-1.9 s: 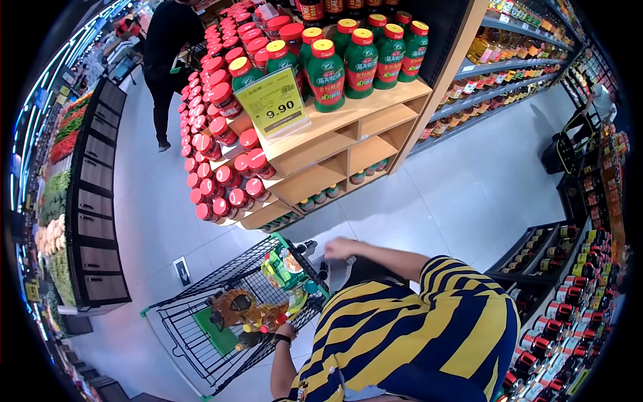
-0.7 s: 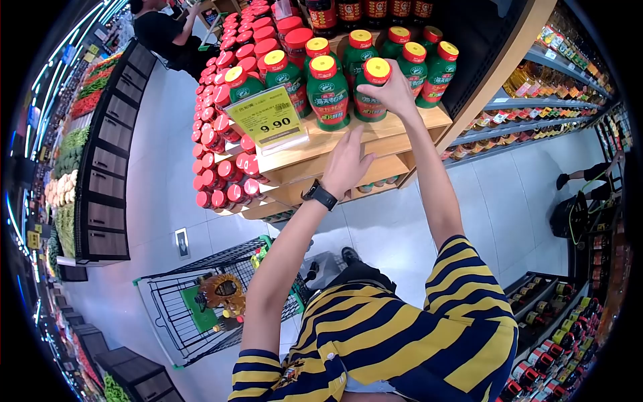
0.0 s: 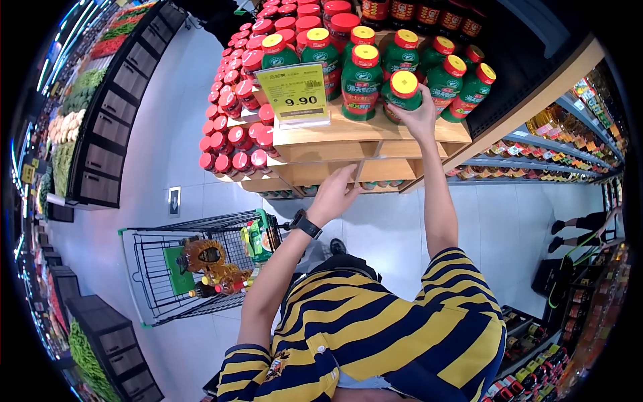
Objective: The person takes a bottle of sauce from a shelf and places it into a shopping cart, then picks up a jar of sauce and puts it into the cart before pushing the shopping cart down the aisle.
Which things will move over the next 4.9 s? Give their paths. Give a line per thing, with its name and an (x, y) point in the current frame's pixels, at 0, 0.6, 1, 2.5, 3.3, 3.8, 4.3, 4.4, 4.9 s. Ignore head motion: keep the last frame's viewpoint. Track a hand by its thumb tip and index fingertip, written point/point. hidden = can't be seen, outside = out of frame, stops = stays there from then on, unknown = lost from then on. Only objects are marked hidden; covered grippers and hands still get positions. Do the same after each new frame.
green oyster sauce bottle: (402, 96) (367, 193) (310, 241) (255, 298) (311, 281) (342, 281) (350, 272) (346, 273) (331, 290)
left hand: (359, 189)/(354, 165) (347, 241)/(333, 203) (297, 272)/(301, 254) (225, 323)/(238, 310) (303, 323)/(287, 289) (336, 334)/(339, 297) (348, 316)/(350, 295) (345, 316)/(347, 294) (298, 316)/(343, 304)
right hand: (390, 104)/(413, 84) (359, 194)/(364, 172) (311, 234)/(301, 224) (229, 310)/(221, 293) (302, 297)/(282, 280) (351, 301)/(330, 272) (358, 281)/(352, 270) (355, 281)/(349, 269) (363, 309)/(304, 282)

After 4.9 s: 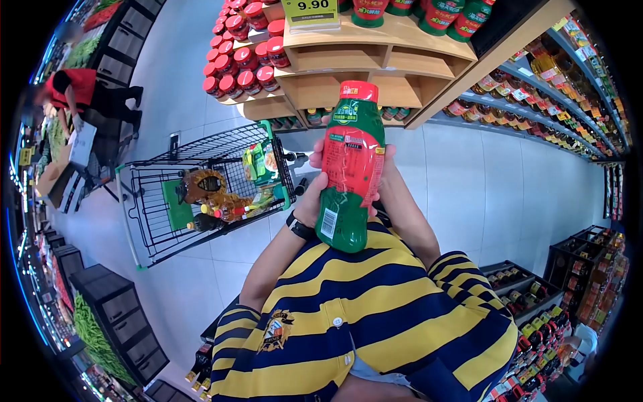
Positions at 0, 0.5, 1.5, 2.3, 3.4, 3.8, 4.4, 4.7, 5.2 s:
green oyster sauce bottle: (351, 166) (351, 143) (303, 164) (263, 176) (230, 156) (230, 159) (201, 157) stops
left hand: (316, 170)/(369, 169) (336, 158)/(350, 144) (231, 219)/(232, 193) (212, 177)/(206, 163) (182, 186)/(180, 187) (183, 185)/(181, 186) (192, 194)/(185, 187) (209, 220)/(206, 209) (217, 220)/(212, 216)
right hand: (401, 146)/(324, 126) (354, 103)/(349, 100) (198, 192)/(209, 165) (196, 176)/(193, 158) (192, 168)/(192, 157) (194, 168)/(193, 157) (212, 173)/(209, 164) (251, 156)/(257, 141) (268, 151)/(271, 150)

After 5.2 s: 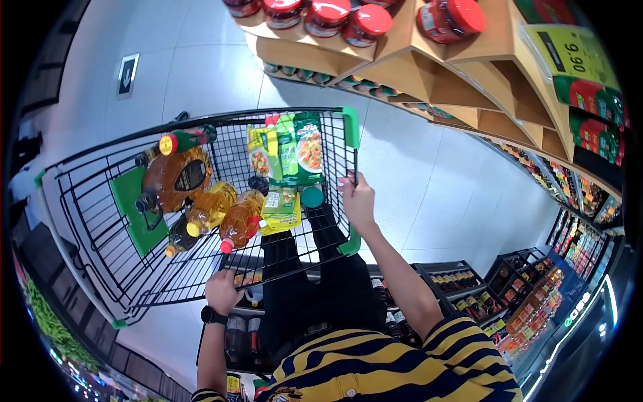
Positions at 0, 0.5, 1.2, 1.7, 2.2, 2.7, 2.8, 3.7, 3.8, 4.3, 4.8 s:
black wire shopping cart with green trim: (216, 206) (204, 199) (191, 192) (188, 188) (185, 183) (181, 185) (179, 184) (167, 166) (166, 162) (128, 123) (117, 97)
left hand: (244, 284)/(233, 278) (238, 277)/(224, 275) (198, 274)/(185, 274) (196, 270)/(182, 271) (190, 266)/(177, 267) (182, 264)/(170, 265) (178, 261)/(165, 262) (160, 260)/(149, 259) (160, 258)/(150, 257) (102, 206)/(95, 206) (83, 159)/(78, 162)
right hand: (346, 179)/(347, 174) (337, 169)/(340, 169) (301, 174)/(304, 168) (304, 172)/(306, 167) (298, 169)/(301, 163) (289, 166)/(293, 161) (285, 164)/(289, 160) (247, 196)/(252, 190) (247, 195)/(251, 189) (172, 143)/(177, 138) (148, 79)/(154, 76)

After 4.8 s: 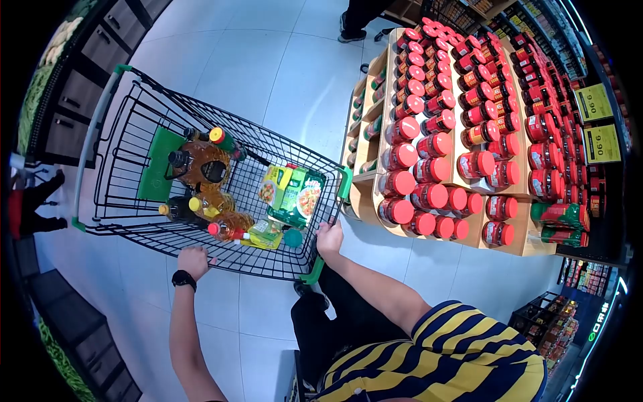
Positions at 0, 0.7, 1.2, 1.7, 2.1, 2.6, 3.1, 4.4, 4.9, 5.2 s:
black wire shopping cart with green trim: (216, 186) (218, 152) (204, 142) (194, 139) (187, 132) (185, 119) (195, 93) (285, 28) (293, 34) (296, 39)
left hand: (215, 260)/(202, 258) (216, 220)/(202, 222) (211, 205)/(198, 207) (206, 203)/(193, 206) (202, 195)/(191, 199) (203, 175)/(190, 182) (217, 139)/(204, 148) (321, 55)/(311, 59) (335, 52)/(322, 55) (337, 52)/(323, 57)
right hand: (325, 223)/(326, 220) (323, 167)/(325, 167) (315, 146)/(319, 149) (315, 148)/(316, 148) (310, 134)/(311, 136) (305, 112)/(307, 115) (306, 74)/(309, 77) (331, 27)/(331, 28) (337, 86)/(336, 87) (348, 176)/(359, 184)

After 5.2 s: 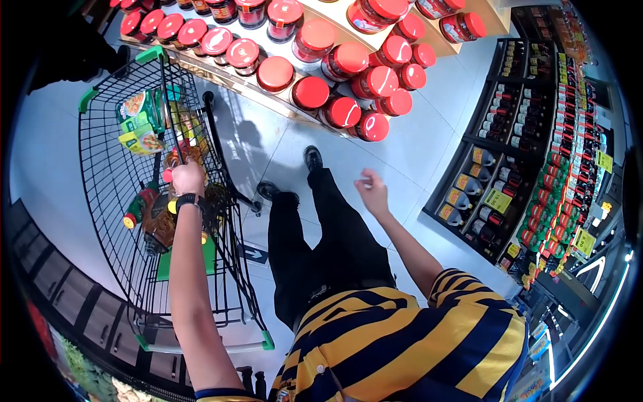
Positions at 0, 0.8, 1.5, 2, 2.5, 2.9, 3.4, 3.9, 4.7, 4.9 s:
red-lidded chili sauce jar: (369, 126) (366, 123) (385, 183) (328, 231) (301, 235) (298, 196) (293, 162) (280, 170) (233, 174) (234, 176)
black wire shopping cart with green trim: (166, 196) (166, 198) (166, 229) stops
left hand: (189, 155)/(194, 169) (186, 155)/(186, 168) (290, 201)/(265, 178) (312, 351)/(314, 272) (242, 329)/(313, 297) (252, 349)/(301, 262) (292, 349)/(281, 208) (317, 343)/(253, 206) (198, 386)/(177, 242) (191, 384)/(181, 243)
right hand: (354, 183)/(363, 170) (362, 126)/(388, 108) (425, 208)/(430, 162) (346, 323)/(348, 257) (339, 351)/(292, 291) (328, 314)/(256, 225) (242, 167)/(210, 109) (230, 248)/(198, 93) outside/(82, 108) outside/(86, 109)

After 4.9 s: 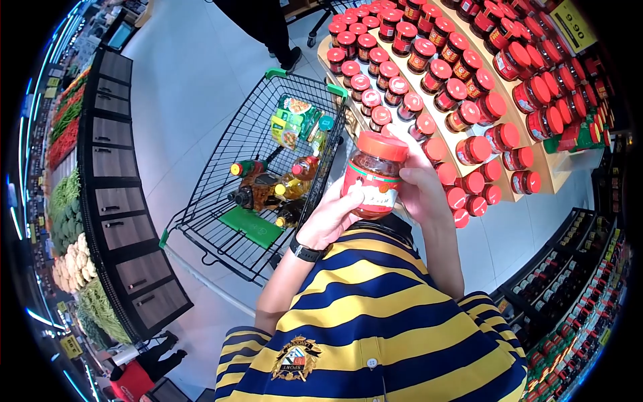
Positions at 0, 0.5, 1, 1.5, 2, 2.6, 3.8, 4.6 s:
red-lidded chili sauce jar: (374, 176) (383, 191) (385, 189) (376, 192) (377, 203) (372, 204) (330, 221) (291, 226)
left hand: (362, 190)/(373, 170) (376, 214)/(380, 179) (369, 208)/(377, 183) (388, 217)/(365, 181) (360, 211)/(382, 194) (362, 221)/(379, 192) (305, 238)/(323, 199) (290, 227)/(293, 207)
right hand: (402, 172)/(388, 127) (408, 195)/(392, 139) (405, 163)/(390, 143) (392, 168)/(385, 148) (400, 176)/(375, 157) (392, 171)/(367, 158) (322, 244)/(324, 186) (293, 241)/(279, 207)

